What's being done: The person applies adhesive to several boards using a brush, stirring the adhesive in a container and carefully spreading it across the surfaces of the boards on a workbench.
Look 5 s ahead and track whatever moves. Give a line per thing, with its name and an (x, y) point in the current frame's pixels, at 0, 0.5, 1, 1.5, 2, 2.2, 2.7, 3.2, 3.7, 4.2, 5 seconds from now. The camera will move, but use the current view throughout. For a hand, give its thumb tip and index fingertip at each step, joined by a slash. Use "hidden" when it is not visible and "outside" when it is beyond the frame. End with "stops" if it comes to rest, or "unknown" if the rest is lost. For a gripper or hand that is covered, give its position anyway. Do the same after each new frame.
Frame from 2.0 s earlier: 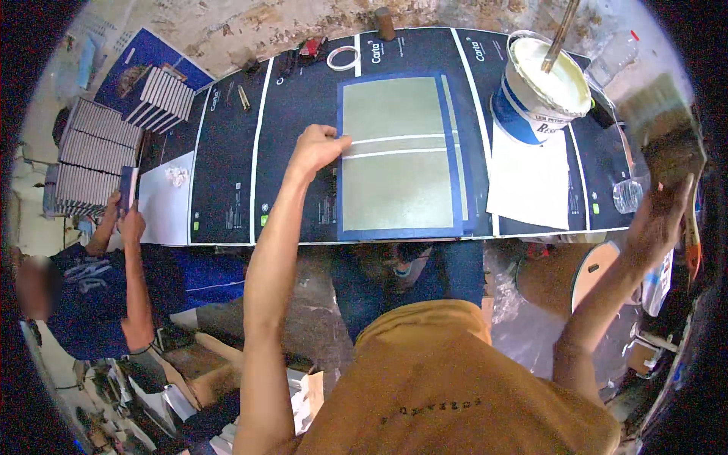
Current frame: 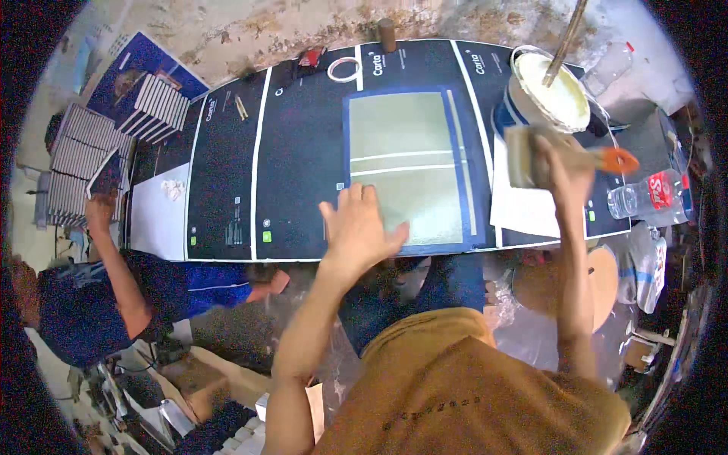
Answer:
wide brush with orange-tipped handle: (560, 158) (585, 234) (586, 220) (575, 202) (579, 205) (580, 205) (584, 207) (595, 206) (609, 204) (586, 193) (592, 212)
blue-edged book cover board: (404, 168) (400, 170) (274, 187) (224, 218) stops
left hand: (401, 223)/(371, 195) (354, 159)/(350, 164) (232, 179)/(221, 176) (243, 362)/(219, 323) (284, 411)/(242, 426) (271, 419)/(229, 426) (254, 411)/(167, 398) (300, 399)/(237, 366) (169, 359)/(140, 306) (230, 332)/(206, 291) (180, 385)/(150, 367)
right hand: (537, 136)/(541, 129) (588, 221)/(584, 208) (591, 207)/(583, 195) (576, 188)/(579, 176) (592, 197)/(589, 182) (594, 200)/(593, 185) (588, 192)/(584, 178) (568, 173)/(559, 167) (594, 154)/(586, 146) (504, 117)/(501, 107) (417, 111)/(423, 97)

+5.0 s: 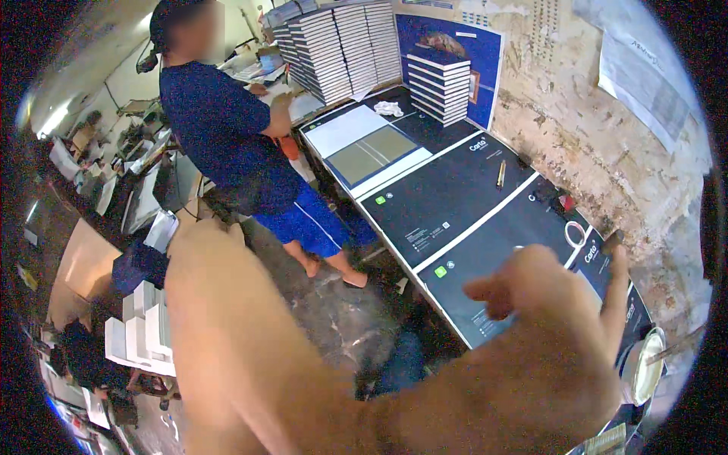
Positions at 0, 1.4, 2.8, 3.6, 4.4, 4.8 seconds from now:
wide brush with orange-tipped handle: (610, 442) hidden hidden hidden (655, 364) (678, 356)
left hand: (512, 349)/(513, 316) (594, 340)/(597, 305) unknown

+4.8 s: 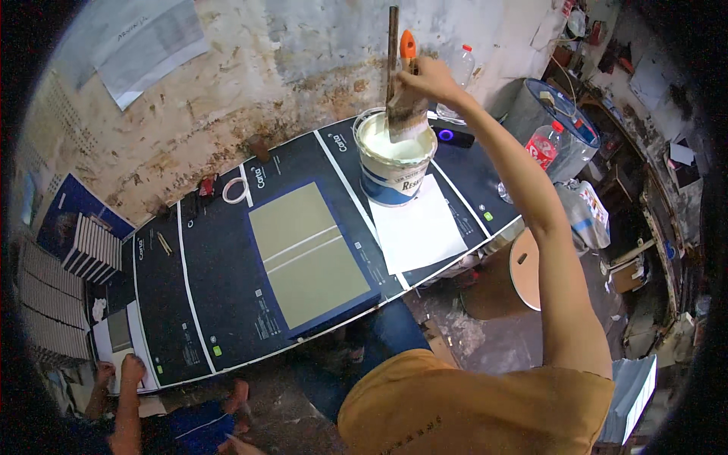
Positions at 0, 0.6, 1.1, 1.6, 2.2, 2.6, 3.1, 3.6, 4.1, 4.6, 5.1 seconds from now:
wide brush with orange-tipped handle: (407, 91) (397, 95) (260, 177) (376, 192) (379, 233) (394, 205) (336, 162) (373, 195) (398, 235) (377, 196) (302, 176)
left hand: (224, 418)/(219, 415) (204, 392)/(201, 379) (265, 284)/(284, 276) (249, 301)/(272, 279) (246, 304)/(270, 279) (250, 299)/(276, 279) (267, 287)/(288, 286) (257, 294)/(284, 286) (255, 296)/(285, 288) (261, 294)/(288, 287) (265, 293)/(293, 292)
right hand: (394, 78)/(407, 78) (370, 90)/(386, 84) (247, 185)/(241, 158) (361, 184)/(364, 180) (365, 224)/(376, 221) (375, 206)/(387, 202) (316, 168)/(329, 162) (351, 193)/(360, 190) (385, 232)/(392, 232) (360, 200)/(367, 196) (298, 178)/(294, 169)

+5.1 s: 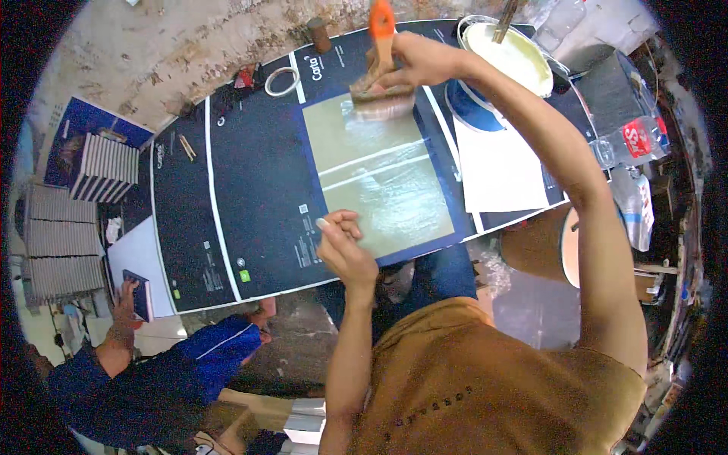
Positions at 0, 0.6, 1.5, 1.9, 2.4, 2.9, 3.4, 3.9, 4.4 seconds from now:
wide brush with orange-tipped handle: (383, 71) (289, 77) (418, 65) (383, 117) (354, 134) (567, 100) (614, 107) (627, 120) (427, 90)
blue-edged book cover board: (377, 173) (377, 173) (377, 173) (377, 173) (377, 173) (377, 173) (364, 159) (374, 174) (374, 174)
left hand: (319, 219)/(353, 218) (315, 226)/(352, 222) (327, 217)/(352, 216) (338, 208)/(352, 211) (324, 214)/(347, 213) (360, 257)/(335, 214) (336, 222)/(306, 215) (360, 286)/(293, 241) (403, 287)/(357, 250)
right hand: (379, 72)/(372, 60) (294, 96)/(280, 87) (407, 76)/(418, 67) (376, 139)/(379, 124) (356, 155)/(351, 148) (552, 104)/(549, 84) (611, 103)/(610, 89) (629, 118)/(630, 106) (410, 96)/(417, 80)

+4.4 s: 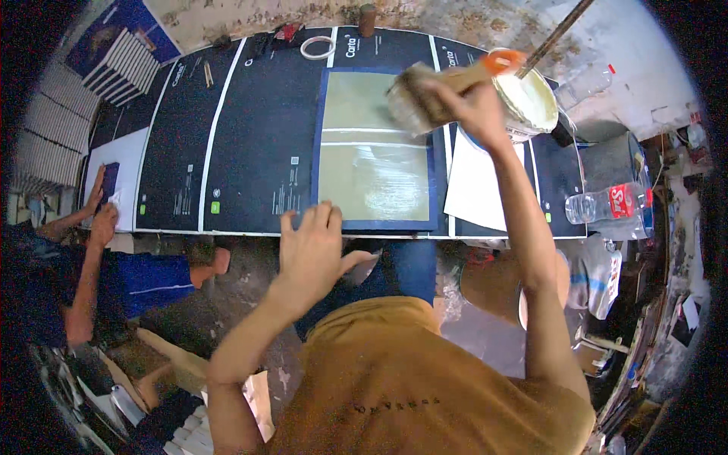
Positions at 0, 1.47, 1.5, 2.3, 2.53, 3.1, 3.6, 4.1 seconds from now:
wide brush with orange-tipped handle: (446, 89) (304, 139) (293, 163) (307, 252) (333, 151) (330, 286) (317, 228) (358, 163)
left hand: (368, 256)/(335, 207) (391, 46)/(365, 81) (392, 46)/(364, 82) (397, 56)/(372, 56) (395, 59)/(370, 70) (393, 63)/(365, 69) (397, 60)/(369, 66) (395, 60)/(369, 63)
right hand: (431, 87)/(440, 79) (304, 145)/(290, 137) (299, 158)/(286, 152) (315, 242)/(296, 230) (335, 180)/(325, 164) (339, 274)/(318, 257) (328, 214)/(318, 198) (370, 175)/(356, 159)

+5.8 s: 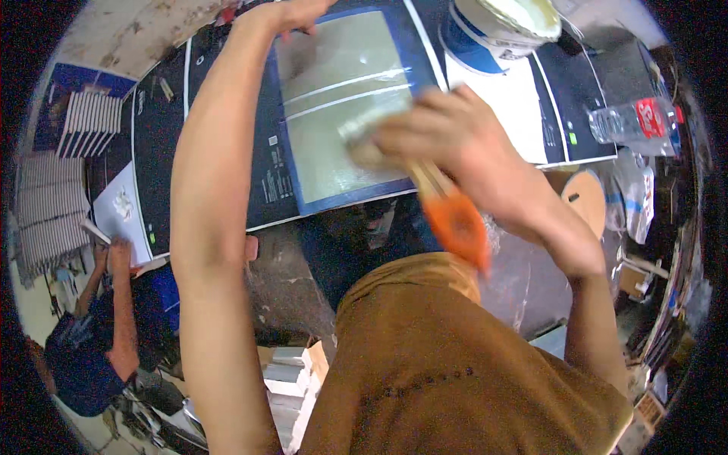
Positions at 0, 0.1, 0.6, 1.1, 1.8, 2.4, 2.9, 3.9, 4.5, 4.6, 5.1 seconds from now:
wide brush with orange-tipped handle: (419, 176) (386, 140) (432, 143) (466, 156) (372, 46) (354, 25) (412, 26) (265, 21) (411, 24) (393, 16) (382, 45)
left hand: outside/(315, 17) outside/(313, 17) outside/(311, 16) (340, 0)/(311, 24) (328, 184)/(301, 145) (333, 189)/(302, 148) (332, 186)/(304, 155) (344, 197)/(309, 151) (341, 195)/(307, 151) (340, 194)/(306, 152) (339, 189)/(304, 152)
right hand: (423, 171)/(402, 153) (408, 150)/(389, 136) (442, 147)/(414, 134) (469, 157)/(450, 146) (345, 39)/(371, 46) (347, 8)/(364, 28) (392, 26)/(403, 20) (257, 16)/(255, 13) (395, 46)/(416, 29) (381, 45)/(399, 26) (377, 67)/(391, 51)

